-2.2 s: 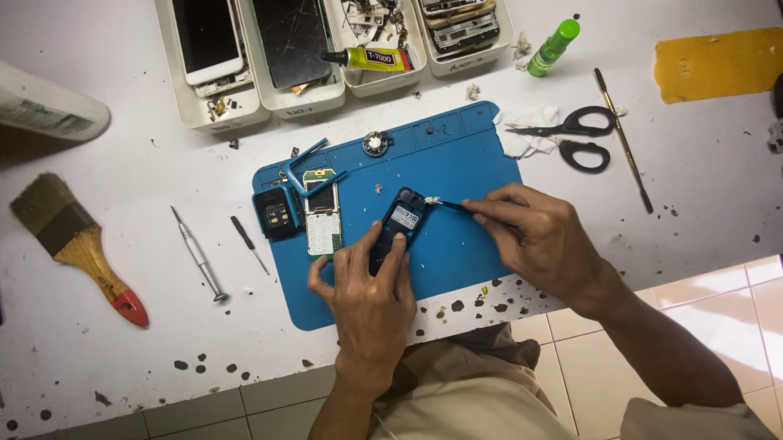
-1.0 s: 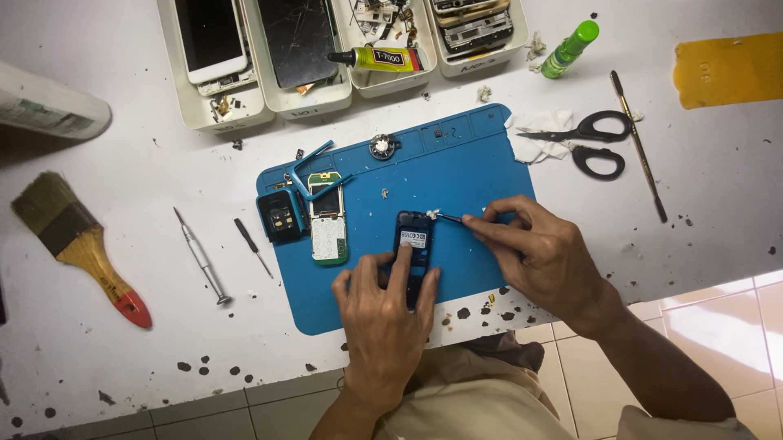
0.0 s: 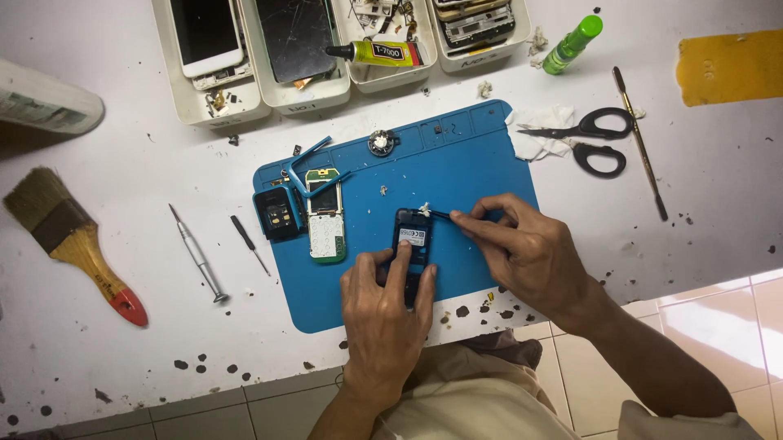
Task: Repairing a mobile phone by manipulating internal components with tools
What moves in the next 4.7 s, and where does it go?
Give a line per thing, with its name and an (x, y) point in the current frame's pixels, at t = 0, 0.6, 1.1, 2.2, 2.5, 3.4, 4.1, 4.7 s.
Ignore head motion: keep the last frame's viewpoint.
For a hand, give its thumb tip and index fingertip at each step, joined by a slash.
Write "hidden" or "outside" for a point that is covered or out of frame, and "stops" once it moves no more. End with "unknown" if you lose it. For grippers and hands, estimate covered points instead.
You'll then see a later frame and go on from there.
black tweezers: (471, 222) (495, 249) (520, 289) (480, 304) (481, 306) (490, 246) (474, 241) (478, 242)
small white tissue wad: (425, 209) (444, 231) hidden (425, 304) (427, 308) (442, 224) (429, 220) (433, 220)
left hand: (433, 269)/(408, 242) (402, 285)/(388, 253) (390, 298)/(389, 299) (431, 313)/(421, 285) (434, 316)/(425, 288) (414, 282)/(401, 248) (426, 270)/(414, 241) (427, 269)/(414, 240)
right hand: (473, 232)/(454, 213) (492, 256)/(480, 234) (502, 305)/(488, 275) (468, 318)/(468, 295) (468, 321)/(467, 297) (480, 254)/(472, 232) (468, 245)/(455, 225) (471, 247)/(459, 228)

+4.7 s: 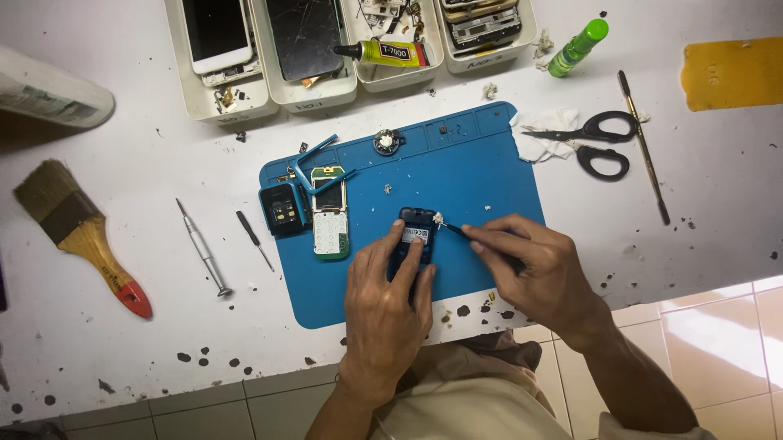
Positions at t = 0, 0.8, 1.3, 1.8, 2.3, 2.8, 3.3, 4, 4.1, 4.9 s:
black tweezers: (482, 242) (479, 235) (473, 226) (476, 222) (477, 220) (474, 220) (476, 223) (477, 232) (477, 239) (472, 241)
right hand: (475, 247)/(464, 227) (469, 241)/(457, 216) (464, 234)/(448, 209) (477, 227)/(457, 212) (479, 228)/(455, 209) (470, 232)/(450, 206) (473, 238)/(456, 210) (479, 248)/(460, 220) (479, 261)/(461, 228) (468, 251)/(454, 220)

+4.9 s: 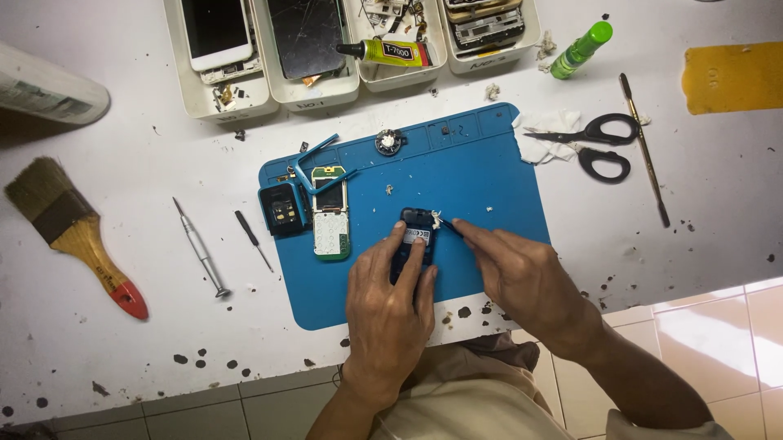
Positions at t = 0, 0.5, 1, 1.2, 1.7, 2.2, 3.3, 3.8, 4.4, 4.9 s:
black tweezers: (473, 242) (500, 239) (476, 246) (473, 242) (467, 239) (463, 238) (463, 241) (460, 228) (469, 256) (511, 232)
small white tissue wad: (436, 220) (462, 202) (437, 214) (439, 210) (434, 209) (433, 206) (432, 209) (416, 212) (427, 236) (468, 205)
left hand: (431, 269)/(420, 239) (443, 298)/(418, 246) (446, 296)/(420, 257) (453, 294)/(424, 230) (453, 292)/(423, 230) (453, 290)/(424, 230) (451, 292)/(424, 230) (452, 292)/(423, 231) (453, 291)/(425, 236) (448, 301)/(409, 260)
right hand: (470, 252)/(455, 221) (493, 241)/(476, 208) (471, 251)/(459, 221) (471, 246)/(460, 216) (468, 249)/(453, 217) (464, 251)/(451, 218) (464, 251)/(449, 220) (461, 239)/(438, 210) (469, 268)/(449, 238) (502, 247)/(498, 214)

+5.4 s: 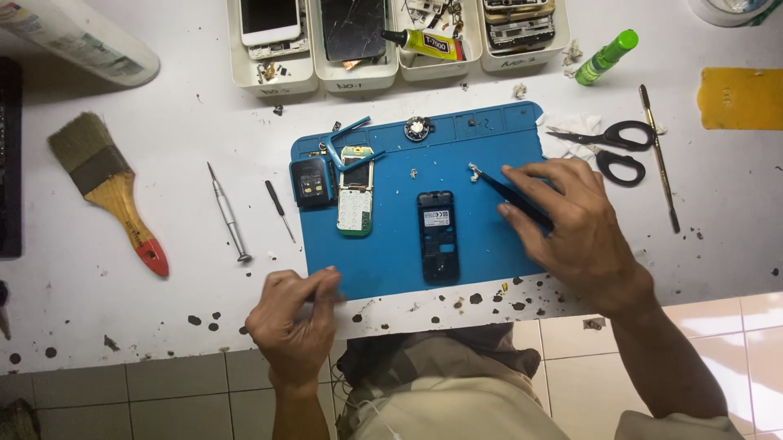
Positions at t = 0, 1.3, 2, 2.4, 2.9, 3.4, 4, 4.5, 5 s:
black phone housing with white label: (438, 237) (431, 212) (436, 204) (428, 220) (437, 211) (432, 213) (431, 220) (434, 204) (442, 226)
black tweezers: (515, 199) hidden hidden (481, 171) stops
left hand: (334, 279)/(332, 276) (415, 165)/(429, 150) (416, 195)/(411, 143) (403, 177)/(412, 168) (345, 128)/(376, 157) (366, 148)/(391, 119) (363, 139)/(380, 139) (418, 205)/(417, 135) (428, 224)/(434, 167)
right hand: (501, 213)/(505, 168) (434, 207)/(445, 195) (443, 191)/(447, 199) (431, 207)/(433, 216) (447, 194)/(446, 205) (442, 197)/(442, 206) (439, 206)/(435, 215) (442, 191)/(444, 199) (452, 170)/(450, 184)

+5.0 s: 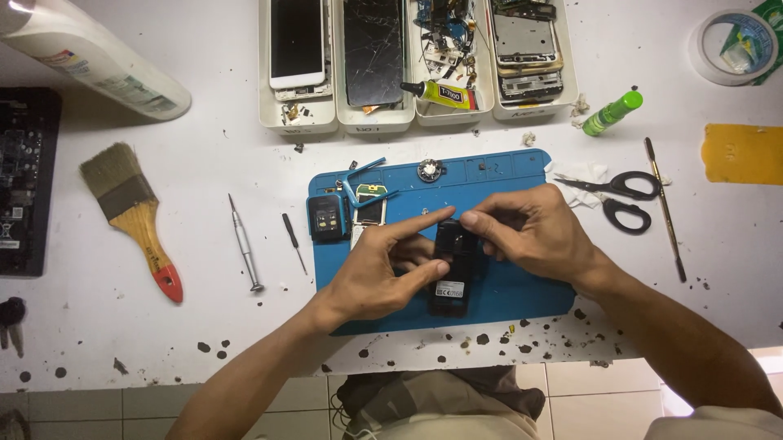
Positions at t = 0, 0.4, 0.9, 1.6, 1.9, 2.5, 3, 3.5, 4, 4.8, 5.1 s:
black phone housing with white label: (453, 268) (436, 237) (453, 201) (454, 195) (458, 192) (455, 193) (454, 193) (449, 196) (445, 193) (440, 205) (432, 215)
left hand: (440, 267)/(448, 212) (423, 235)/(418, 178) (404, 215)/(397, 164) (442, 244)/(438, 229) (413, 216)/(419, 212) (422, 229)/(407, 203) (403, 207)/(402, 196) (431, 234)/(430, 190) (424, 231)/(423, 189) (427, 236)/(423, 199) (433, 243)/(415, 219)
right hand: (465, 216)/(463, 229) (487, 196)/(461, 186) (474, 218)/(464, 215) (469, 219)/(464, 213) (479, 208)/(470, 206) (475, 211)/(465, 206) (474, 214)/(463, 206) (451, 237)/(451, 208) (468, 226)/(463, 179) (466, 230)/(450, 198) (455, 243)/(443, 216)

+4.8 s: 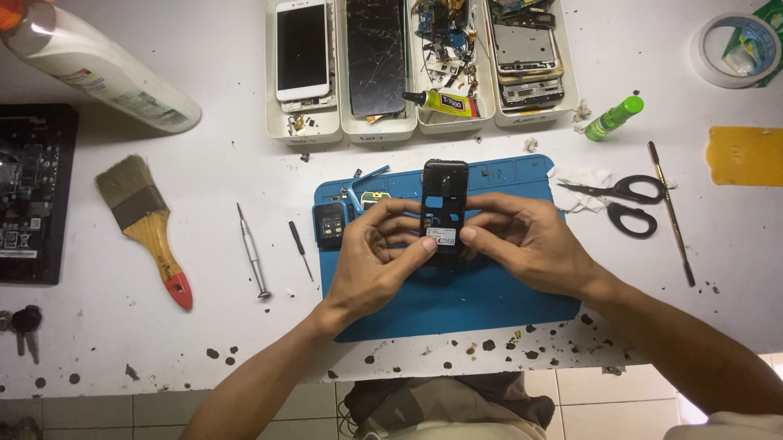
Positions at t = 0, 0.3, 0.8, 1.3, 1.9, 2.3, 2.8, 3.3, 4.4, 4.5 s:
black phone housing with white label: (443, 211) (435, 222) (443, 220) (449, 216) (455, 205) (459, 204) (463, 205) (451, 226) (494, 217) (483, 234)
left hand: (431, 243)/(426, 206) (436, 249)/(419, 226) (391, 200)/(408, 182) (361, 191)/(408, 207) (383, 197)/(401, 195) (439, 259)/(434, 214) (410, 224)/(398, 185) (431, 249)/(410, 169) (385, 206)/(393, 162) (411, 224)/(416, 170)
right hand: (469, 236)/(453, 205) (458, 249)/(446, 223) (467, 244)/(455, 218) (471, 239)/(458, 213) (477, 227)/(466, 203) (476, 232)/(465, 207) (482, 225)/(471, 200) (476, 241)/(460, 215) (490, 218)/(453, 225) (479, 235)/(444, 245)

